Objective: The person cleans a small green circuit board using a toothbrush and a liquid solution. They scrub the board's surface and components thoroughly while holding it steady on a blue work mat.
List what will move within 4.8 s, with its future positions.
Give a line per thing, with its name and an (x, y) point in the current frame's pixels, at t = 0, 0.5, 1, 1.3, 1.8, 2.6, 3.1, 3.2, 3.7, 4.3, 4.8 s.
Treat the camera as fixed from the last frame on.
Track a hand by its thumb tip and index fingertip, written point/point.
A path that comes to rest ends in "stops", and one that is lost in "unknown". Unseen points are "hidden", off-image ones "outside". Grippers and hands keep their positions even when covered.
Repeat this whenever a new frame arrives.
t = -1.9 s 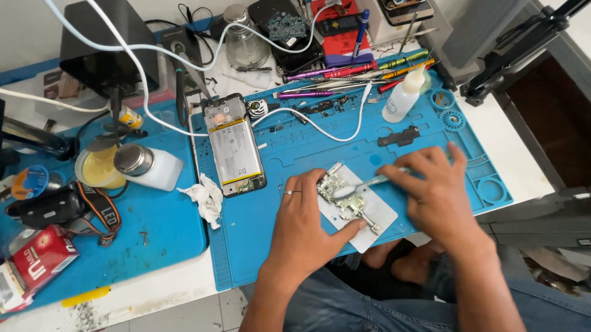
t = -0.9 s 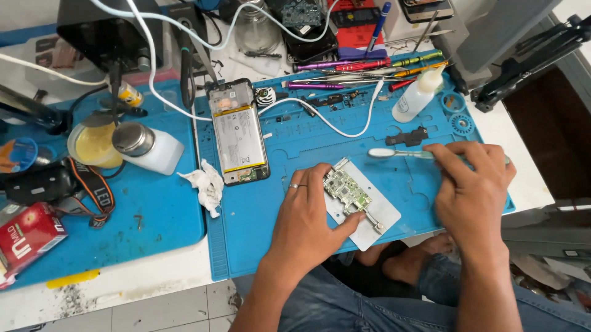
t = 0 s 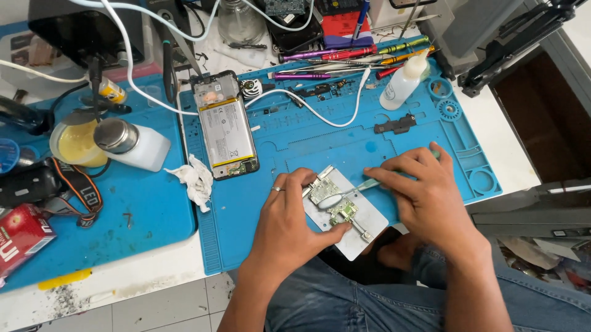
pale green toothbrush: (375, 182) (362, 179) (356, 179) (379, 159) (371, 164) (356, 191) (368, 186) (386, 176) (374, 189) (382, 188) (390, 184)
left hand: (348, 229)/(314, 177) (349, 231)/(316, 176) (350, 232)/(316, 170) (348, 230)/(316, 169) (350, 229)/(313, 165) (349, 234)/(316, 166) (349, 234)/(316, 163) (348, 236)/(316, 163) (349, 234)/(317, 162) (348, 233)/(322, 165) (349, 231)/(324, 164)
right hand: (403, 180)/(369, 171) (404, 184)/(364, 166) (397, 180)/(359, 165) (407, 169)/(372, 156) (404, 171)/(368, 160) (399, 193)/(361, 176) (409, 190)/(373, 174) (411, 195)/(373, 175) (407, 192)/(369, 184) (424, 195)/(384, 180) (424, 181)/(386, 180)

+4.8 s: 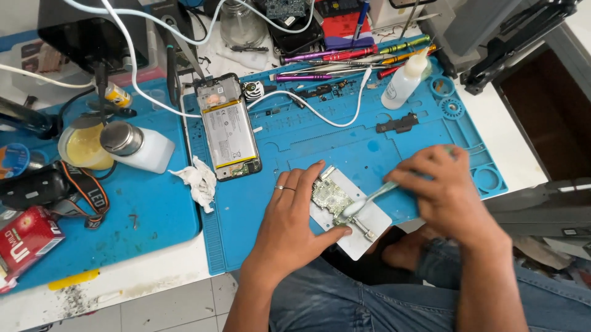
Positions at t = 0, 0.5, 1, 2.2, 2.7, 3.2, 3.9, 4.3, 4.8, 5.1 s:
pale green toothbrush: (393, 184) (402, 184) (389, 179) (361, 184) (357, 184) (355, 181) (374, 164) (364, 165) (360, 169) (370, 165)
right hand: (427, 181)/(389, 180) (436, 186)/(397, 180) (425, 181)/(386, 175) (406, 183)/(364, 170) (401, 189)/(357, 171) (396, 178)/(358, 168) (403, 172)/(364, 161) (400, 162)/(363, 157) (399, 171)/(362, 160) (403, 172)/(365, 161)

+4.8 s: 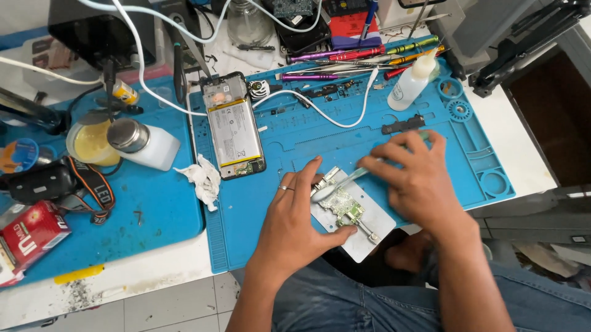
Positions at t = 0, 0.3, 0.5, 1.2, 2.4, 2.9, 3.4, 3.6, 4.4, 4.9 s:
pale green toothbrush: (364, 171) (374, 166) (361, 177) (361, 189) (391, 189) (400, 191) (406, 190) (413, 181) (376, 193) (391, 220)
left hand: (357, 231)/(323, 160) (355, 231)/(324, 164) (355, 231)/(323, 163) (354, 234)/(323, 163) (353, 231)/(329, 168) (353, 234)/(332, 169) (351, 232)/(332, 168) (351, 233)/(332, 168) (351, 226)/(331, 167) (355, 228)/(325, 153)
right hand: (403, 173)/(366, 161) (407, 173)/(369, 162) (404, 179)/(367, 164) (401, 186)/(365, 175) (422, 199)/(384, 184) (432, 200)/(390, 187) (434, 197)/(397, 185) (439, 200)/(399, 181) (395, 186)/(368, 188) (406, 232)/(396, 202)

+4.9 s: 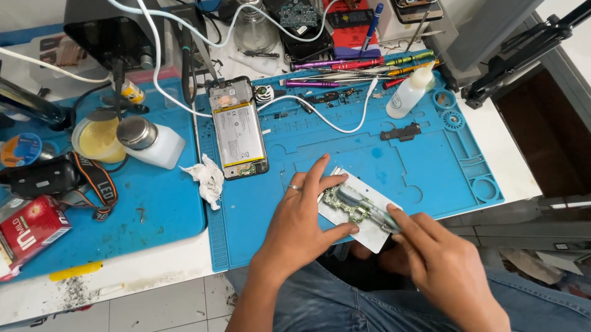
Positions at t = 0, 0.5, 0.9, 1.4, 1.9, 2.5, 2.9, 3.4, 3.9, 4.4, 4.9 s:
pale green toothbrush: (390, 221) (413, 220) (380, 228) (392, 205) (382, 215) (392, 198) (386, 202) (393, 198) (389, 206) (381, 219) (383, 230)
left hand: (356, 228)/(328, 156) (333, 225)/(363, 155) (342, 223)/(362, 166) (344, 224)/(361, 165) (343, 223)/(362, 164) (345, 222)/(364, 167) (344, 221)/(364, 165) (344, 222)/(365, 174) (343, 222)/(367, 170) (345, 222)/(369, 172) (351, 230)/(372, 178)
right hand: (404, 233)/(394, 204) (431, 253)/(417, 211) (394, 257)/(390, 217) (404, 244)/(390, 212) (401, 250)/(385, 215) (406, 244)/(391, 207) (414, 236)/(393, 204) (409, 244)/(394, 205) (399, 251)/(391, 209) (403, 247)/(388, 214) (407, 255)/(395, 221)

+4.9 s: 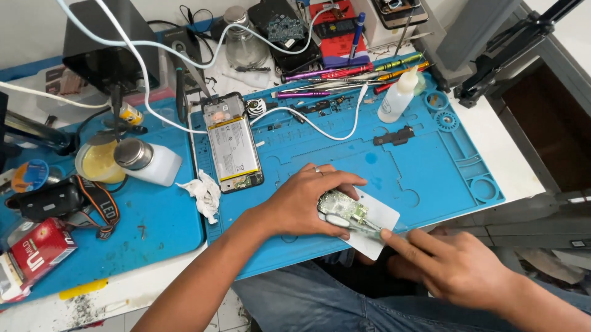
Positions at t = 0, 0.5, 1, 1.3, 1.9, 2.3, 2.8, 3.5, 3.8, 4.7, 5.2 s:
pale green toothbrush: (381, 236) (389, 242) (393, 236) (407, 225) (386, 243) (385, 225) (374, 230) (371, 233) (383, 208) (375, 224) (383, 230)
left hand: (347, 238)/(365, 185) (352, 240)/(370, 187) (351, 240)/(370, 188) (350, 238)/(369, 188) (348, 238)/(369, 186) (343, 232)/(359, 180) (335, 230)/(353, 177) stops
right hand: (408, 260)/(392, 227) (429, 261)/(402, 231) (433, 262)/(407, 231) (434, 263)/(410, 232) (424, 262)/(398, 233) (408, 254)/(390, 222) (402, 253)/(383, 218) (392, 261)/(381, 220) (410, 239)/(387, 210) (407, 247)/(384, 215) (409, 262)/(387, 230)

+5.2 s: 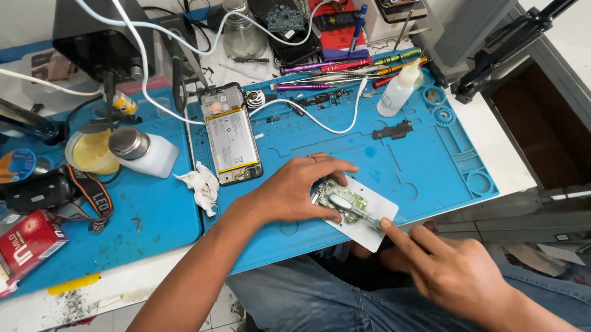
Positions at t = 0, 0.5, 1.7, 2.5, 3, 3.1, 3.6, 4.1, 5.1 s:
pale green toothbrush: (381, 224) (370, 218) (368, 216) (373, 226) (371, 218) (374, 212) (361, 228) (361, 237) (354, 221)
right hand: (407, 256)/(386, 224) (395, 248)/(375, 216) (394, 251)/(377, 217) (397, 255)/(380, 219) (394, 247)/(378, 215) (389, 253)/(372, 220) (385, 257)/(369, 221) (384, 265)/(371, 227) (364, 267)/(359, 223)

